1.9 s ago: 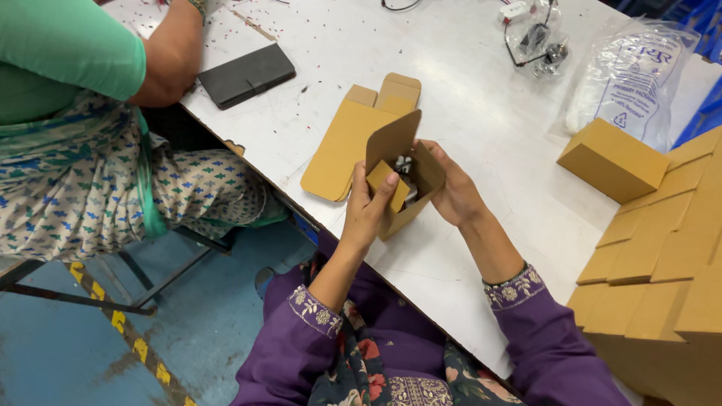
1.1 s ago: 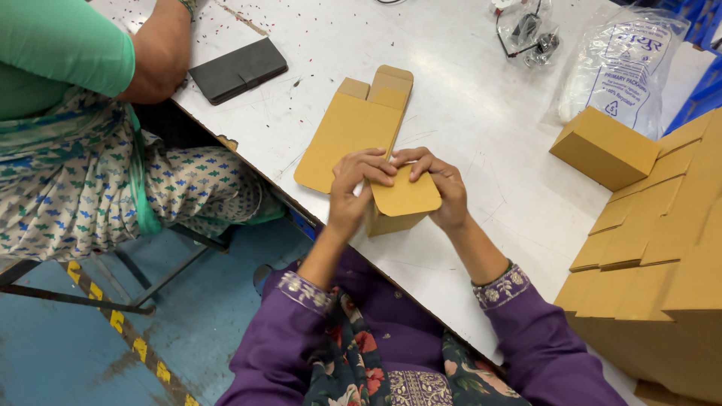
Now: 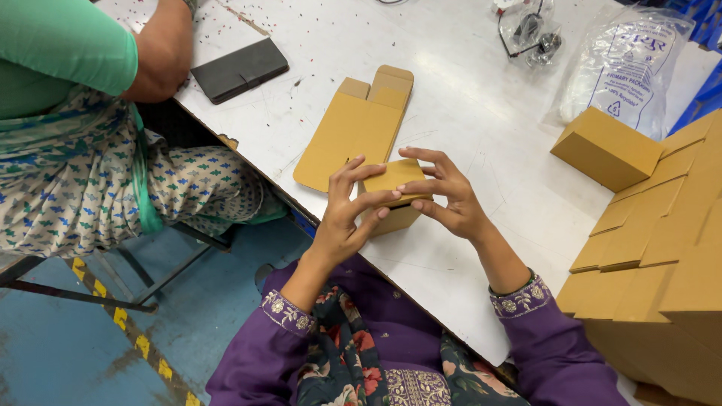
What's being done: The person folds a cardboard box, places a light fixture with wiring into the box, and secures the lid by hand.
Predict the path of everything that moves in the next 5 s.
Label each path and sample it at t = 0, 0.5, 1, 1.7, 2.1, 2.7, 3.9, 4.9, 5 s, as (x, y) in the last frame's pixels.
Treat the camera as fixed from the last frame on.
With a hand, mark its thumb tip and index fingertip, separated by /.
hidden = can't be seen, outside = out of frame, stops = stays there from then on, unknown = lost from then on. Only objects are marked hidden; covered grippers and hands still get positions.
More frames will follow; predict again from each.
brown cardboard box: (391, 196) (396, 191) (396, 175) (397, 173) (401, 160) (576, 172) (568, 176) stops
brown cardboard box: (354, 130) (354, 130) (354, 130) (354, 130) (354, 130) (359, 131) (377, 125) (377, 184) (378, 194)
left hand: (387, 211)/(395, 194) (388, 217)/(394, 199) (389, 220)/(387, 204) (394, 225)/(392, 212) (404, 203)/(397, 185) (354, 181)/(332, 158) (353, 171)/(343, 147) (379, 210)/(360, 182) (367, 204)/(364, 191)
right hand: (412, 204)/(403, 190) (416, 207)/(406, 195) (402, 220)/(404, 194) (399, 221)/(407, 202) (388, 214)/(437, 162) (498, 172)/(508, 140) (375, 197)/(394, 157) (408, 209)/(405, 175) (407, 218)/(401, 181)

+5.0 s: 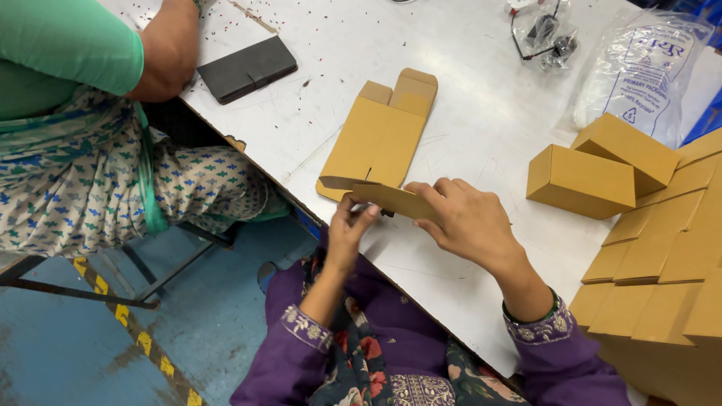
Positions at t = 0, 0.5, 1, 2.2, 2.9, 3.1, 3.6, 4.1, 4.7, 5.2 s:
brown cardboard box: (386, 198) (397, 215) (406, 203) (396, 238) (385, 251) (388, 257) (385, 255) (399, 246) (413, 228) (422, 229)
left hand: (374, 208)/(371, 194) (370, 211)/(373, 197) (358, 238)/(325, 183) (393, 287)/(363, 186) (366, 245)/(343, 177) (363, 258)/(351, 184) (363, 236)/(343, 175) (386, 221)/(385, 206) (400, 216)/(396, 186) (410, 250)/(415, 213)
right hand: (416, 224)/(411, 186) (413, 250)/(406, 175) (420, 239)/(422, 167) (402, 271)/(404, 205) (394, 284)/(406, 198) (395, 288)/(392, 215) (398, 296)/(392, 225) (416, 279)/(415, 231) (421, 247)/(424, 205) (426, 239)/(451, 183)

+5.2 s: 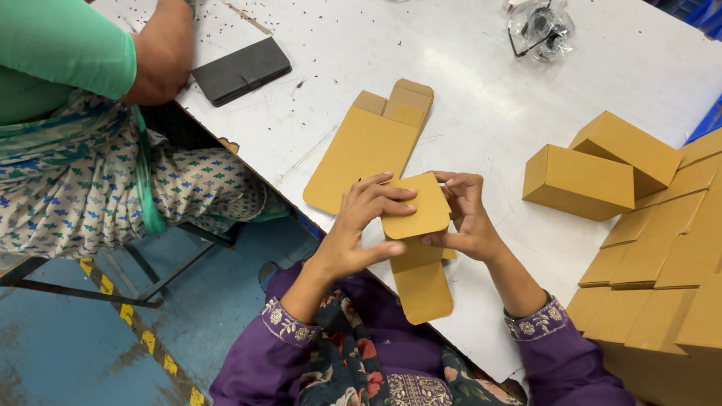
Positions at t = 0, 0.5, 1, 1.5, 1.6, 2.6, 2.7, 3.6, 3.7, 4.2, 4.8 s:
brown cardboard box: (415, 231) (419, 229) (418, 230) (418, 221) (421, 220) (424, 225) (424, 226) (407, 201) (413, 194) (417, 203) (413, 195)
bagged light fixture with wiring and white driver: (547, 41) (547, 41) (547, 41) (547, 41) (547, 41) (547, 41) (547, 41) (547, 41) (547, 41) (547, 41) (526, 85)
left hand: (404, 251)/(409, 214) (427, 226)/(419, 203) (410, 217)/(420, 201) (435, 247)/(403, 196) (442, 245)/(402, 198) (439, 226)/(413, 214) (441, 225)/(419, 213) (418, 243)/(378, 196) (420, 236)/(378, 194) (424, 242)/(384, 199) (419, 237)/(378, 195)
right hand: (423, 240)/(447, 184) (424, 240)/(440, 177) (422, 246)/(433, 183) (420, 243)/(439, 204) (422, 244)/(443, 204) (428, 240)/(446, 211) (428, 239)/(446, 211) (466, 105)/(478, 95) (486, 64)/(514, 39) (536, 71)/(572, 20) (512, 99)/(521, 91)

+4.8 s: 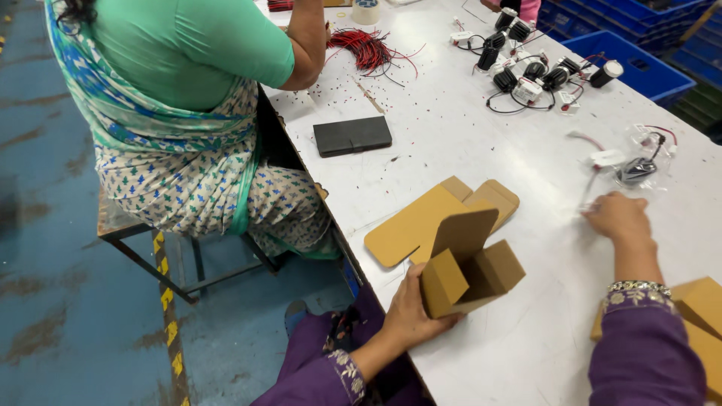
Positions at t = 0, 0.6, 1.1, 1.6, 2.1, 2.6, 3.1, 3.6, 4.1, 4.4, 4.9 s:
brown cardboard box: (466, 274) (448, 273) (456, 265) (452, 266) (435, 265) (445, 266) (445, 268) (444, 269) (440, 273) stops
bagged light fixture with wiring and white driver: (604, 205) (524, 258) (559, 242) (591, 257) (437, 267) (461, 274) (466, 282) (441, 283) (450, 274) (457, 279) (445, 279)
left hand: (461, 318)/(433, 263) (446, 315)/(417, 260) (450, 313)/(422, 260) (445, 310)/(416, 255) (441, 308)/(415, 254) (443, 306)/(415, 252) (435, 315)/(414, 256) stops
right hand: (584, 213)/(595, 208) (558, 220)/(566, 226) (553, 251)/(576, 229) (575, 286)/(614, 268) (454, 291)/(424, 253) (495, 272)/(493, 242) (511, 354)/(527, 323) (505, 284)/(515, 260) (463, 288)/(459, 249) (504, 273)/(470, 248) (457, 288)/(451, 262)

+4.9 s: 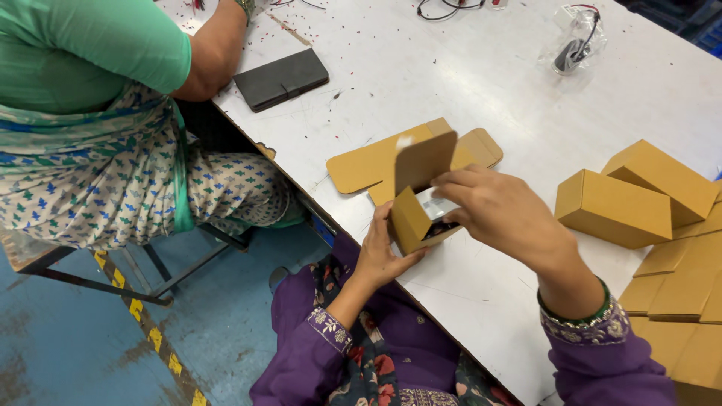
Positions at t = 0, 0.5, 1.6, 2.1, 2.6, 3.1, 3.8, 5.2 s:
brown cardboard box: (424, 211) (425, 207) (441, 209) (432, 210) (434, 209) (449, 216) (441, 238) (444, 232)
bagged light fixture with wiring and white driver: (438, 211) (440, 210) (442, 220) (438, 229) (432, 216) (441, 225) hidden hidden
left hand: (427, 252)/(395, 202) (426, 252)/(395, 201) (425, 260)/(401, 203) (428, 260)/(402, 203) (398, 204)/(386, 169) (434, 220)/(432, 185) (434, 261)/(435, 222) (449, 265)/(431, 246)
right hand: (449, 217)/(438, 193) (443, 217)/(434, 187) (484, 137)/(472, 128) (438, 204)/(431, 202) (486, 158)/(479, 144) (454, 204)/(458, 180) (448, 262)/(455, 210) (451, 255)/(461, 241)

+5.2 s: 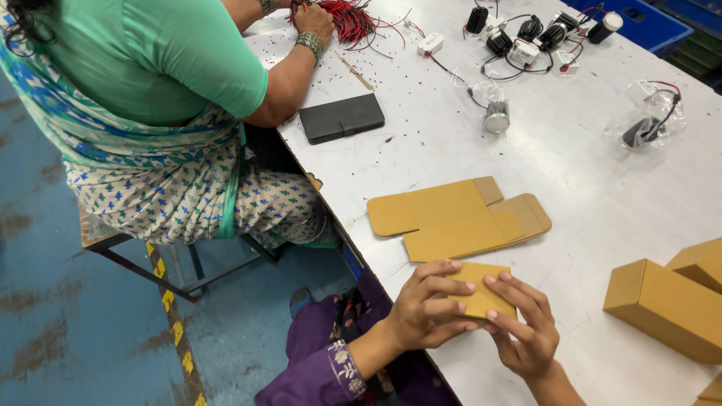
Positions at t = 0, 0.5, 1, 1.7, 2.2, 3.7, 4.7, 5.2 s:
brown cardboard box: (476, 293) (471, 289) (466, 280) (575, 312) (653, 313) (689, 325) (681, 333) (681, 333)
flat cardboard box blank: (457, 220) (457, 220) (457, 220) (457, 220) (457, 220) (457, 220) (454, 244) (454, 245)
left hand: (477, 328)/(460, 306) (473, 320)/(462, 308) (470, 309)/(464, 301) (503, 314)/(494, 282) (492, 307)/(489, 287) (486, 306)/(484, 300) (436, 245)/(421, 203) (437, 247)/(426, 207)
right hand: (480, 318)/(494, 307) (471, 308)/(486, 297) (468, 308)/(484, 297) (586, 349)/(583, 287) (639, 337)/(665, 287) (628, 244)/(630, 250) (540, 226)/(542, 215) (539, 229)/(540, 217)

